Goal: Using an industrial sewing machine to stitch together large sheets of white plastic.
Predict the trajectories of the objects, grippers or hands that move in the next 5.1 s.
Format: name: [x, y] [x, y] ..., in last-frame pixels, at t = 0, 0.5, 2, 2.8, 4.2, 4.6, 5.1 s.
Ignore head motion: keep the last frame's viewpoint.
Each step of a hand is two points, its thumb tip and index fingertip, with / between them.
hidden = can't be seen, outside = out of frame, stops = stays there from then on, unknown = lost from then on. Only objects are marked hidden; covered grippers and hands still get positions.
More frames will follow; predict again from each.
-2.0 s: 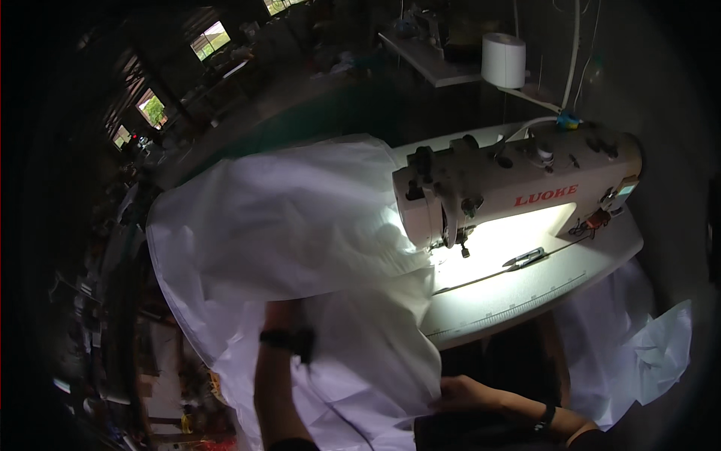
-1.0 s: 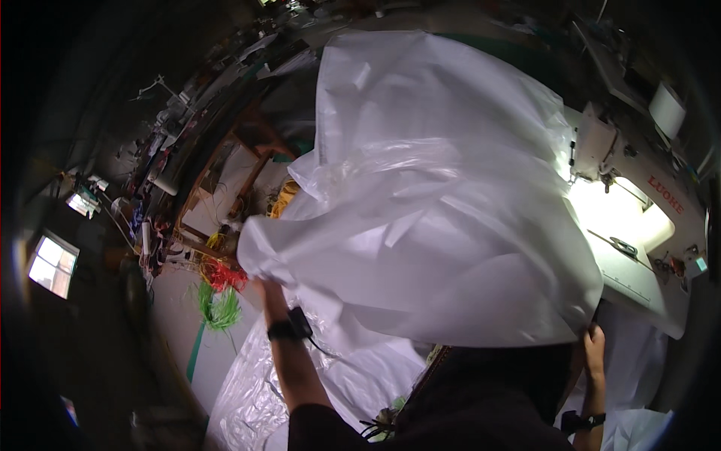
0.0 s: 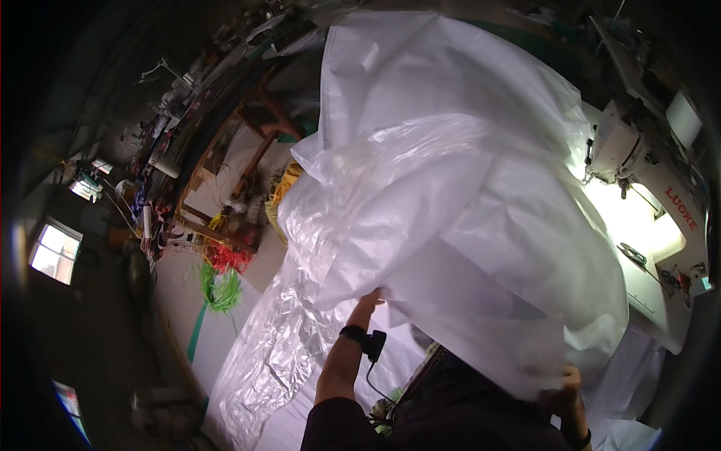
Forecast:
large white plastic sheet with translucent liner: [451, 209] [438, 186] [468, 204] [490, 201] [498, 188] [462, 177] [459, 173]
left hand: [383, 275]/[379, 269] [213, 244]/[204, 244] [276, 277]/[275, 245] [514, 347]/[514, 343] [522, 346]/[524, 335] [457, 282]/[449, 268] [447, 274]/[440, 259]
right hand: [537, 396]/[537, 387] [567, 352]/[568, 347] [535, 331]/[529, 318] [574, 337]/[571, 323] [552, 311]/[573, 284] [538, 301]/[551, 270] [544, 293]/[555, 260]

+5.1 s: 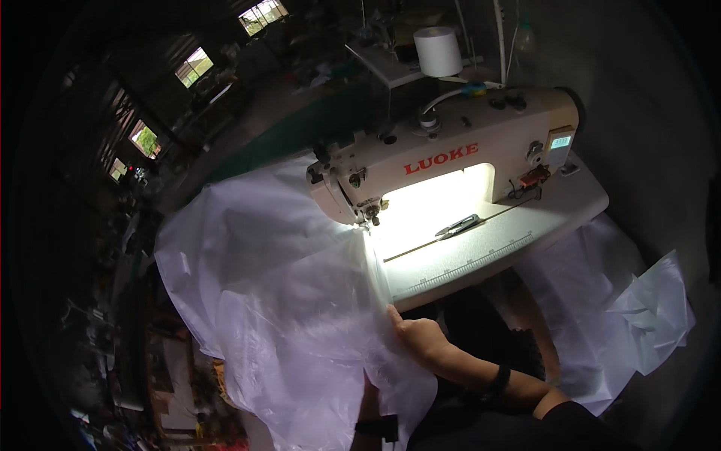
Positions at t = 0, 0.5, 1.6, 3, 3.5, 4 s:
large white plastic sheet with translucent liner: [293, 299] [282, 287] [299, 302] [289, 296] [284, 287] [279, 279]
left hand: [360, 361]/[349, 354] [280, 378]/[271, 376] [289, 359]/[290, 367] [357, 390]/[346, 383] [315, 341]/[306, 348] [308, 331]/[301, 324]
right hand: [409, 330]/[395, 302] [395, 308]/[388, 287] [417, 353]/[413, 353] [423, 345]/[413, 320] [397, 293]/[392, 274] [407, 316]/[406, 285]

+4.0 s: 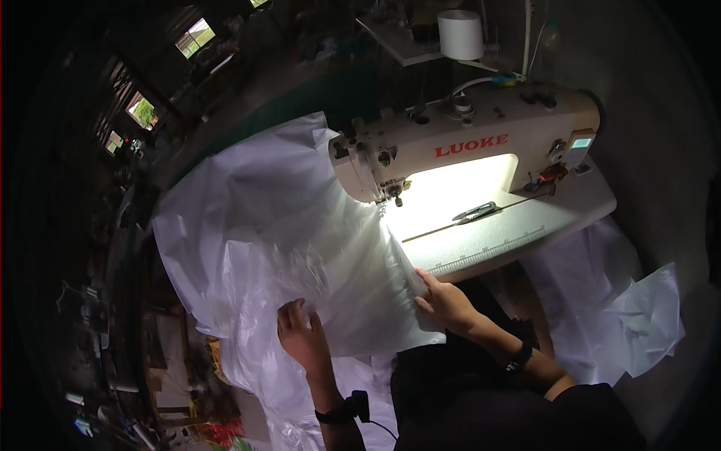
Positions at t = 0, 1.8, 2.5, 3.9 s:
left hand: [316, 314]/[309, 306] [349, 341]/[323, 324] [356, 371]/[357, 362] [385, 275]/[385, 260]
right hand: [418, 300]/[418, 269] [413, 270]/[406, 250] [418, 271]/[412, 253] [412, 253]/[398, 243]

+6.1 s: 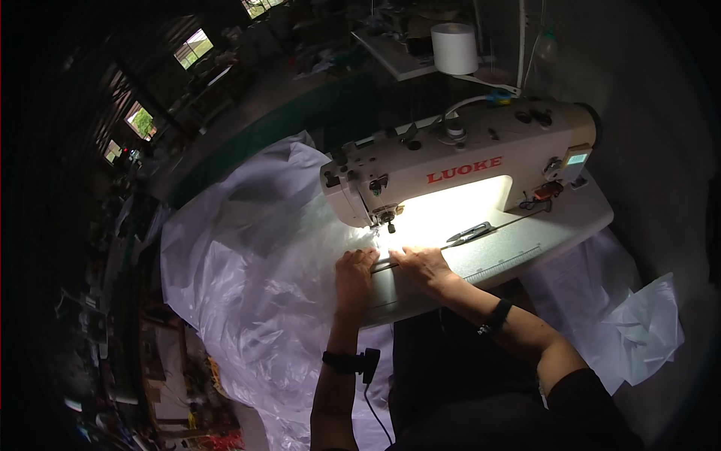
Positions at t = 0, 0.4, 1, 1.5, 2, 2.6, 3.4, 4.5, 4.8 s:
large white plastic sheet with translucent liner: [265, 282] [265, 280] [266, 278] [283, 288] [279, 306] [279, 311] [304, 320] [301, 325] [294, 323]
left hand: [374, 263]/[376, 255] [366, 251]/[371, 241] [365, 246]/[372, 234] [291, 279]/[279, 260] [302, 349]/[299, 350] [258, 324]/[236, 309] [385, 360]/[385, 328] [436, 379]/[438, 373] [372, 333]/[370, 322]
right hand: [401, 258]/[395, 252] [398, 245]/[390, 241] [398, 241]/[390, 237] [401, 268]/[399, 265] [359, 350]/[352, 352] [417, 370]/[403, 365] [447, 379]/[442, 376] [444, 340]/[438, 310] [432, 349]/[420, 322]

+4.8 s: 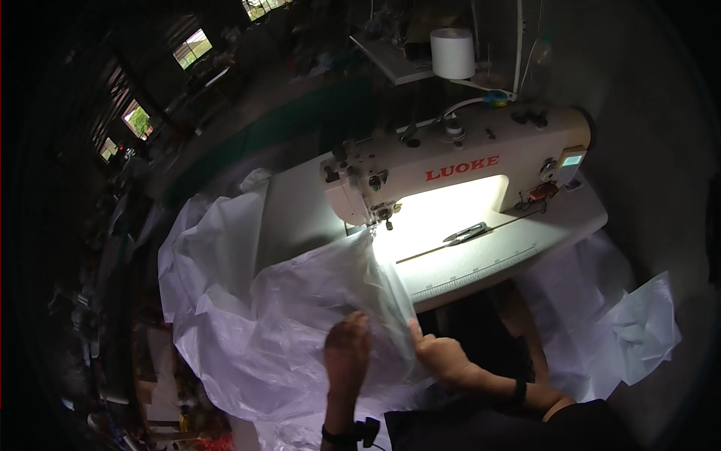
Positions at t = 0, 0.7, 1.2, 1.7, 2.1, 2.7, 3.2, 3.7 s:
large white plastic sheet with translucent liner: [287, 321] [267, 291] [248, 338] [262, 358] [279, 355] [316, 345] [318, 351] [321, 358]
left hand: [367, 332]/[365, 320] [237, 294]/[221, 291] [165, 397]/[161, 390] [125, 306]/[102, 292] [279, 310]/[258, 298] [265, 309]/[250, 293] [427, 366]/[423, 361] [421, 352]/[418, 350]
right hand: [428, 348]/[415, 321] [406, 289]/[400, 269] [433, 305]/[424, 298] [415, 369]/[404, 364] [402, 369]/[397, 364] [441, 360]/[443, 338] [441, 357]/[435, 349] [437, 335]/[433, 316]

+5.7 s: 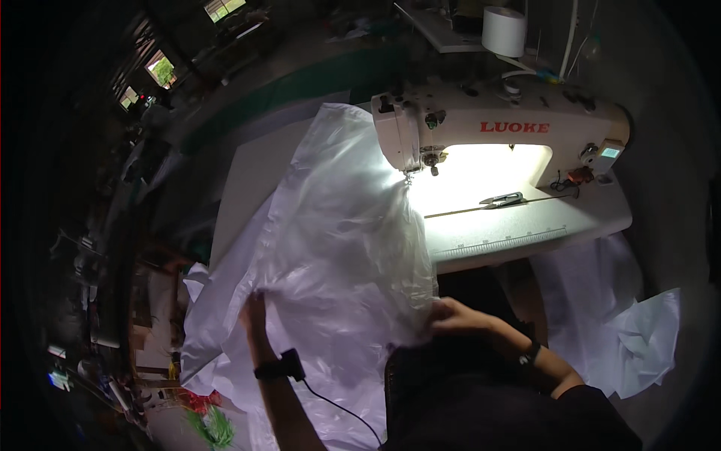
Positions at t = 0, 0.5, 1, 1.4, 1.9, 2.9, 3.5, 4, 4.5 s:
large white plastic sheet with translucent liner: [327, 282] [300, 277] [327, 259] [320, 275] [327, 281] [312, 282] [308, 274] [306, 268] [291, 245]
left hand: [263, 293]/[250, 292] [189, 300]/[189, 289] [206, 247]/[207, 244] [212, 272]/[211, 264] [447, 327]/[443, 325] [288, 279]/[277, 272] [299, 286]/[306, 284] [235, 222]/[236, 232] [271, 216]/[272, 229]
right hand: [430, 326]/[418, 316] [394, 327]/[389, 309] [445, 326]/[439, 321] [452, 339]/[446, 332] [461, 321]/[457, 315] [442, 310]/[433, 280] [447, 299]/[441, 274] [428, 297]/[423, 268] [420, 237]/[420, 223]

